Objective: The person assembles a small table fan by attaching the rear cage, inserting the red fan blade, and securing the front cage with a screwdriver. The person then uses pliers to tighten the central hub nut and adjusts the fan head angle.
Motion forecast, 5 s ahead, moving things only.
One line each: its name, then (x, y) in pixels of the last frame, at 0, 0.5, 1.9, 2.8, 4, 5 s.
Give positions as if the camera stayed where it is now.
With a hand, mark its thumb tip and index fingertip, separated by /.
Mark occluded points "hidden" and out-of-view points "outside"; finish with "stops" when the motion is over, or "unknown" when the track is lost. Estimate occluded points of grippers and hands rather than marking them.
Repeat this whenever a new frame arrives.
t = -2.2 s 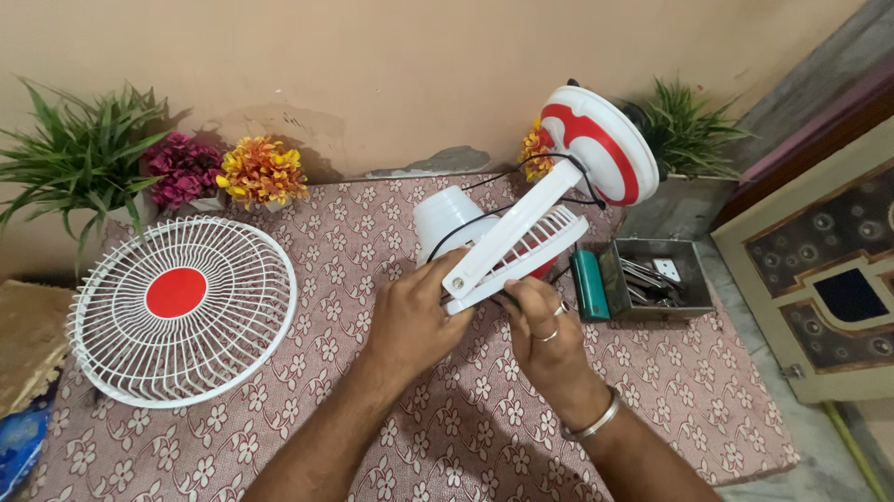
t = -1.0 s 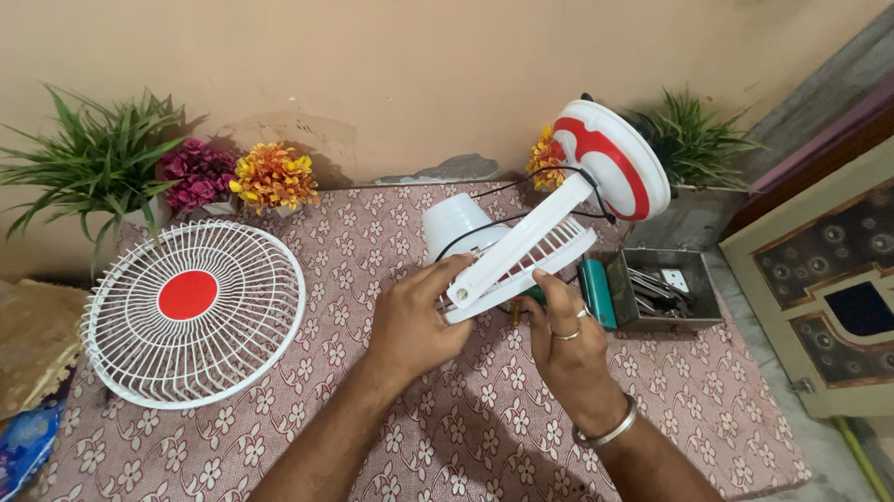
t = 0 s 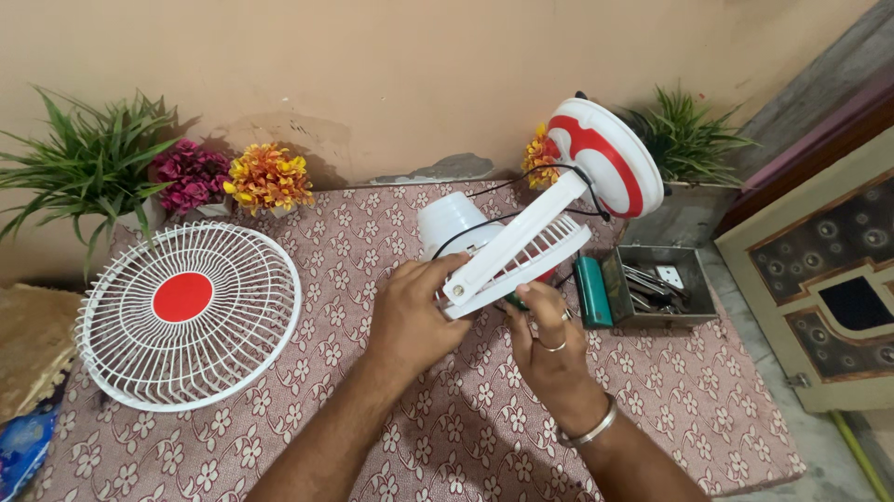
green-handled screwdriver: (514, 300) hidden (520, 298) (540, 293) (525, 287) (506, 291)
right hand: (510, 302)/(525, 281) (503, 306)/(511, 280) (507, 298)/(531, 285) (561, 304)/(580, 289) (535, 297)/(549, 286) (498, 298)/(521, 291)

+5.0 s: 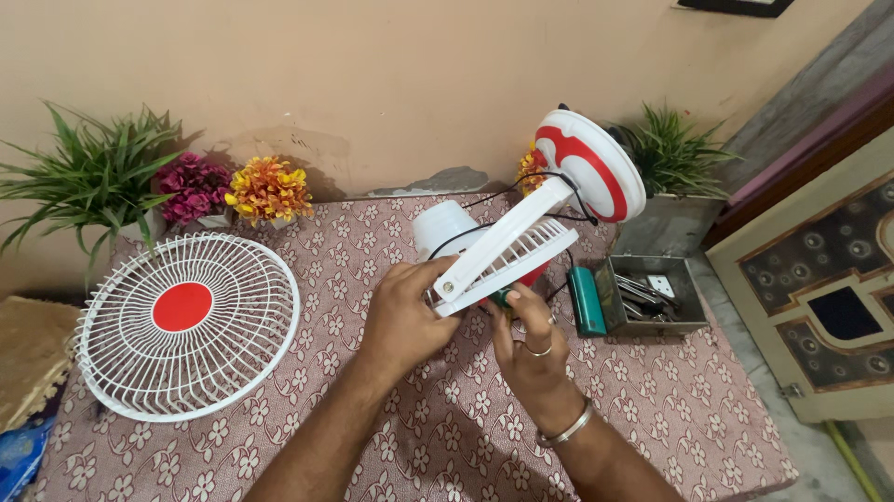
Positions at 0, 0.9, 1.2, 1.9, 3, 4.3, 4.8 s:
white and red table fan: (514, 240) (517, 241) (516, 242) (514, 239) (509, 235) (479, 244) (461, 241)
green-handled screwdriver: (500, 297) (521, 291) (521, 290) (553, 297) (577, 325) stops
left hand: (457, 305)/(454, 260) (458, 306)/(455, 260) (457, 306)/(456, 260) (461, 302)/(456, 259) (451, 291)/(442, 255) (422, 281)/(408, 266) (416, 286)/(403, 276)
right hand: (492, 304)/(515, 297) (509, 295)/(546, 291) (511, 294)/(544, 290) (561, 295)/(615, 288) (602, 319)/(642, 291) (522, 379)/(531, 359) (454, 313)/(488, 266)

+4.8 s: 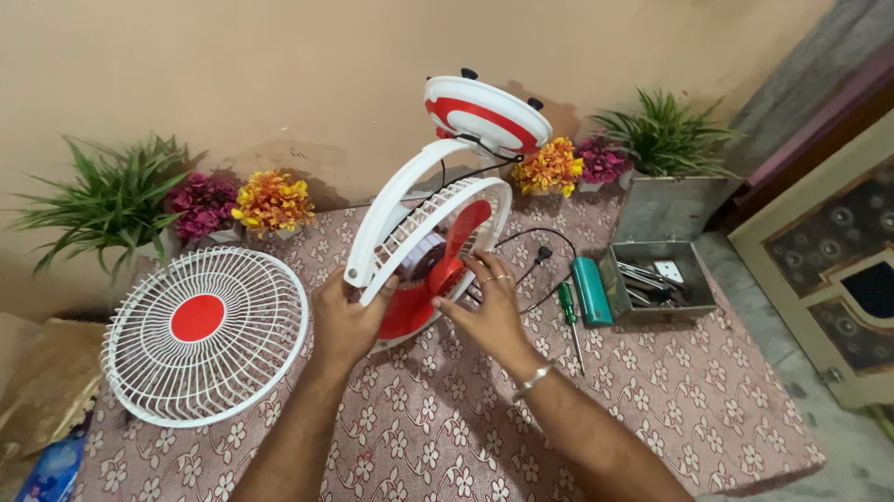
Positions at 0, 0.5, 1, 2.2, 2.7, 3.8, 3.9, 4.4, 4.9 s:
white and red table fan: (436, 234) (430, 232) (435, 233) (448, 227) (452, 228) (460, 240) (458, 239) (458, 226) (391, 259)
left hand: (392, 281)/(381, 272) (391, 284)/(377, 275) (396, 291)/(382, 282) (397, 296)/(388, 280) (402, 295)/(393, 275) (374, 316)/(369, 280) (373, 306)/(364, 279) (356, 242)/(361, 208) (440, 180)/(431, 176)
right hand: (436, 305)/(469, 257) (429, 292)/(460, 252) (432, 295)/(456, 268) (437, 292)/(449, 268) (439, 289)/(455, 264) (529, 230)/(521, 223) (531, 231)/(522, 225) (499, 255)/(488, 246) (386, 315)/(366, 315)

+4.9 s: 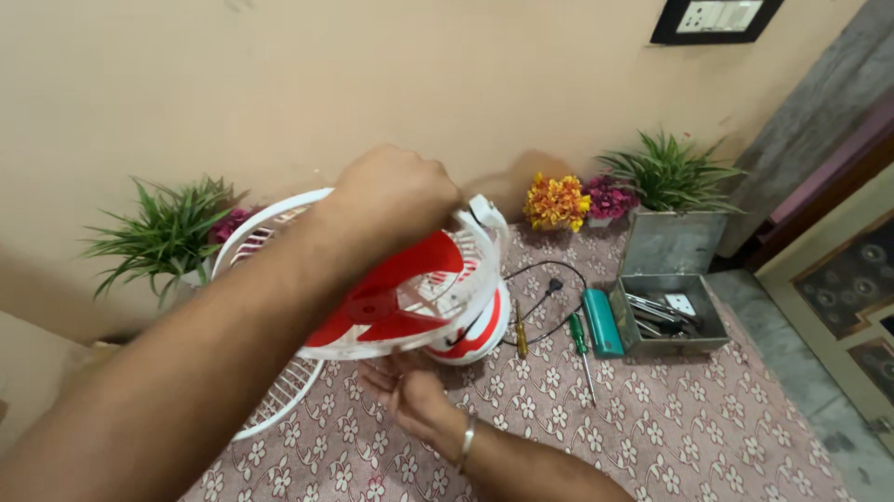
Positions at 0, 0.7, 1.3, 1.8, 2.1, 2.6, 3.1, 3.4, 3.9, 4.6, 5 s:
white and red table fan: (398, 286) (429, 279) (429, 280) (431, 284) (432, 284) (438, 283) (437, 277) (439, 275) (430, 279) stops
left hand: (438, 215)/(432, 211) (545, 258)/(547, 255) (538, 288)/(544, 254) (471, 216)/(437, 174) (476, 227)/(437, 177) (475, 240)/(449, 173) (464, 310)/(425, 229) (475, 338)/(426, 246) (483, 328)/(412, 262) (470, 329)/(408, 255) (427, 359)/(360, 325)
right hand: (394, 340)/(376, 340) (393, 428)/(389, 431) (563, 280)/(556, 269) (563, 278)/(557, 276) (566, 270)/(560, 264) (533, 285)/(555, 258) (531, 296)/(553, 262) (531, 294)/(553, 260) (523, 294)/(546, 262) (557, 325)/(581, 290) (552, 413)/(561, 381)

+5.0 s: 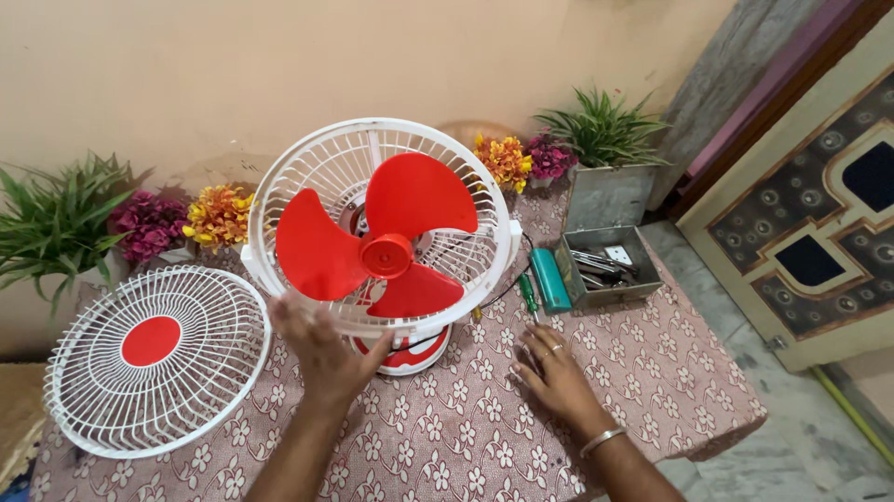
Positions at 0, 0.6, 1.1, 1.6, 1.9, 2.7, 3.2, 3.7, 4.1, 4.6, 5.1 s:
grey metal toolbox: (609, 243) (609, 243) (609, 243) (609, 243) (609, 243) (619, 238) (614, 269) stops
small steel wrench: hidden hidden hidden hidden hidden hidden hidden hidden hidden (586, 272) (552, 298)
left hand: (391, 334)/(317, 309) (417, 376)/(357, 320) (420, 371)/(368, 316) (418, 369)/(362, 316) (418, 368)/(364, 318) (421, 371)/(364, 325) (418, 373)/(360, 334) (416, 374)/(359, 325) (417, 374)/(361, 333) (418, 375)/(361, 328) (404, 399)/(381, 378)
right hand: (517, 368)/(523, 337) (513, 367)/(522, 338) (517, 364)/(528, 335) (514, 362)/(524, 333) (515, 360)/(527, 334) (590, 301)/(596, 287) (539, 297)/(553, 304) (585, 294)/(592, 291) (581, 290)/(594, 295) (580, 276)/(582, 273) (568, 288)/(563, 284)

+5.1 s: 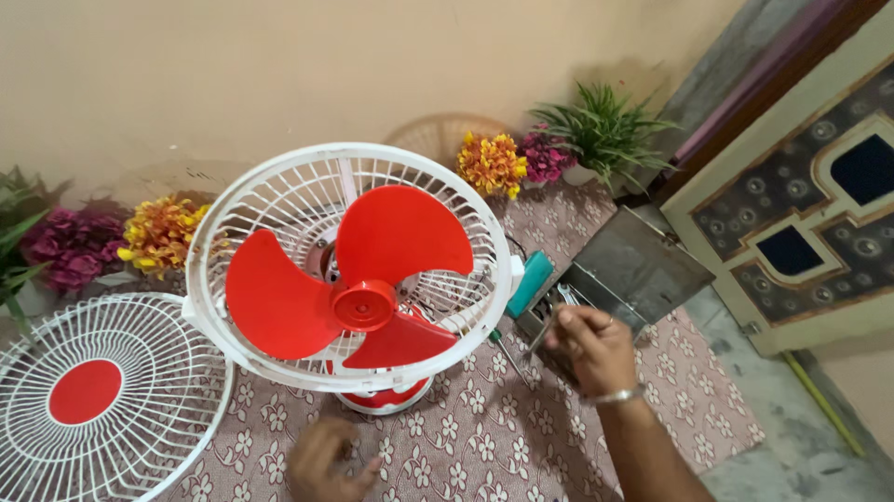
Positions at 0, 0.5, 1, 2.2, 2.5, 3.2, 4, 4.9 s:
small steel wrench: (546, 328) (489, 329) (479, 304) (484, 297) (484, 292) (489, 297) stops
left hand: (386, 448)/(359, 424) (483, 368)/(504, 368) (483, 339)/(480, 310) (498, 320)/(482, 302) (504, 332)/(479, 299) (508, 345)/(484, 302) stops
right hand: (564, 316)/(558, 311) (508, 318)/(500, 305) (512, 286)/(513, 257) (510, 286)/(512, 257) (510, 285)/(513, 256) (515, 290)/(518, 270) (579, 299)/(580, 288) (574, 319)/(590, 318)

